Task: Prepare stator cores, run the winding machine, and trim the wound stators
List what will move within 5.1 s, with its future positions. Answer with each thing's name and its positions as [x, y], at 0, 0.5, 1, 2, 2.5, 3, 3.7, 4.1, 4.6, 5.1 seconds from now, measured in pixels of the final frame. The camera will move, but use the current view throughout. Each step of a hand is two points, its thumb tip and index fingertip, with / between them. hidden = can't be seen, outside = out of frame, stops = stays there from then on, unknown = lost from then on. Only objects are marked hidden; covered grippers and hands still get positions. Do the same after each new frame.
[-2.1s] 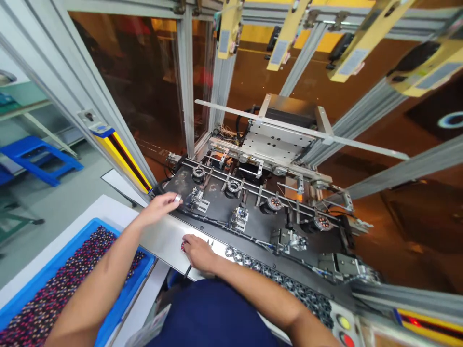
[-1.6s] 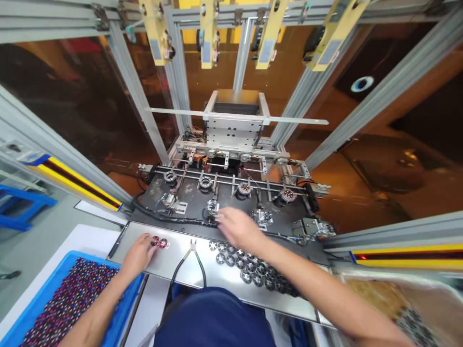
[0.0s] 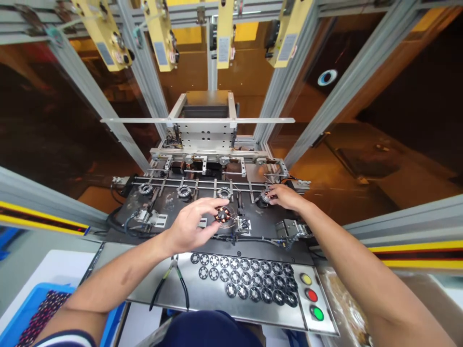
wound stator with copper wire: [223, 215] [211, 226] [199, 238] [121, 282] [125, 277] stops
wound stator with copper wire: [268, 197] [269, 195] [270, 195] [137, 282] stops
bare dark stator core: hidden hidden hidden hidden [207, 275] [183, 283] [121, 309] [124, 312] [131, 301] [149, 188]
left hand: [220, 220]/[217, 217] [209, 236]/[199, 215] [198, 247]/[178, 226] [126, 283]/[120, 273] [127, 301]/[118, 286] [147, 298]/[155, 285] [85, 336]/[107, 303] [102, 338]/[113, 309] [123, 315]/[131, 289] [104, 281]/[103, 274]
right hand: [264, 198]/[266, 195] [264, 197]/[265, 195] [265, 196]/[267, 195] [140, 291]/[138, 283] [201, 283]/[198, 279] [172, 291]/[172, 287] [110, 324]/[89, 327] [107, 328]/[92, 330] [97, 305]/[119, 317] [141, 191]/[142, 189]

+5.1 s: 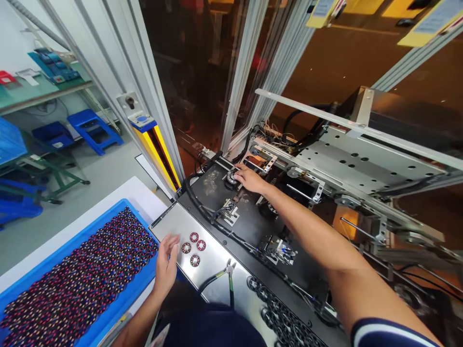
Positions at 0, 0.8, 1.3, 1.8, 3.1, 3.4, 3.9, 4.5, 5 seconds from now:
bare dark stator core: hidden hidden [251, 286] [254, 310] [278, 203] [274, 203] [270, 204] [272, 210] [273, 206]
left hand: [176, 243]/[172, 232] [177, 247]/[172, 235] [243, 290]/[250, 282] [257, 311]/[256, 302] [224, 295]/[221, 271] [219, 288]/[215, 267] [224, 298]/[224, 284] [226, 300]/[225, 286] [229, 308]/[234, 298]
right hand: [230, 177]/[230, 175] [233, 173]/[234, 172] [310, 332]/[304, 314] [277, 345]/[272, 319] [275, 204]/[276, 211] [272, 204]/[272, 207] [273, 201]/[273, 208] [267, 202]/[270, 212] [288, 217]/[272, 209]

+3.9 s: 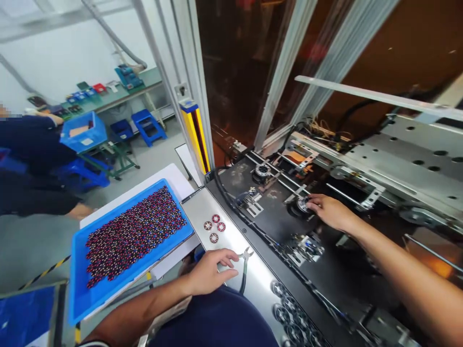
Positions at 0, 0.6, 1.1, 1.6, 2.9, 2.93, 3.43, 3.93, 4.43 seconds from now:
bare dark stator core: hidden hidden [284, 323] [276, 313] outside [413, 325] [385, 261] [382, 258] [378, 256]
bare dark stator core: hidden hidden outside outside outside outside outside [287, 346] [288, 316]
left hand: [238, 272]/[240, 262] [240, 275]/[241, 264] [242, 286]/[248, 280] [268, 315]/[272, 313] outside/[294, 334] outside/[295, 343] outside/[283, 346] outside/[278, 339] [281, 318]/[287, 308]
right hand: [308, 201]/[308, 209] [300, 198]/[302, 211] [324, 219]/[306, 208] outside outside [411, 339]/[385, 337] [381, 261]/[379, 258] unknown

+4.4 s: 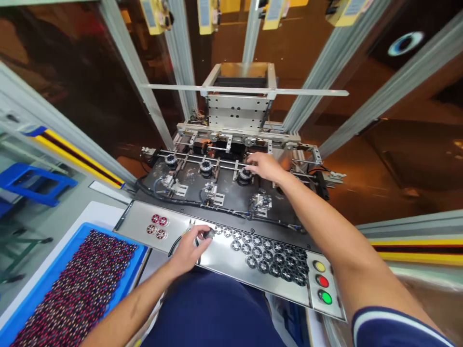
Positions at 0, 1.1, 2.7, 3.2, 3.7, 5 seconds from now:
bare dark stator core: [208, 234] [193, 258] hidden [291, 182] stops
left hand: [209, 240]/[211, 232] [191, 260]/[193, 246] [186, 234]/[182, 217] [184, 237]/[181, 220] [185, 234]/[182, 220] [175, 234]/[177, 224]
right hand: [240, 170]/[241, 167] [198, 259]/[193, 261] unknown

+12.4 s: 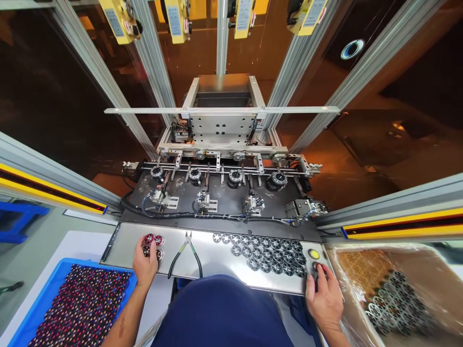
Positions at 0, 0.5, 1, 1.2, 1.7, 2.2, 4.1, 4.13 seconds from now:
left hand: [154, 242]/[144, 234] [153, 241]/[144, 233] [152, 241]/[144, 233] [151, 242]/[144, 234] [152, 243]/[145, 235] [152, 242]/[145, 235] [140, 248]/[131, 241] [137, 249]/[129, 242]
right hand: [308, 273]/[315, 260] [309, 274]/[315, 259] [309, 274]/[316, 260] [307, 273]/[316, 259] [306, 273]/[315, 259] [306, 273]/[313, 258] [244, 211]/[242, 198] [228, 204]/[225, 193]

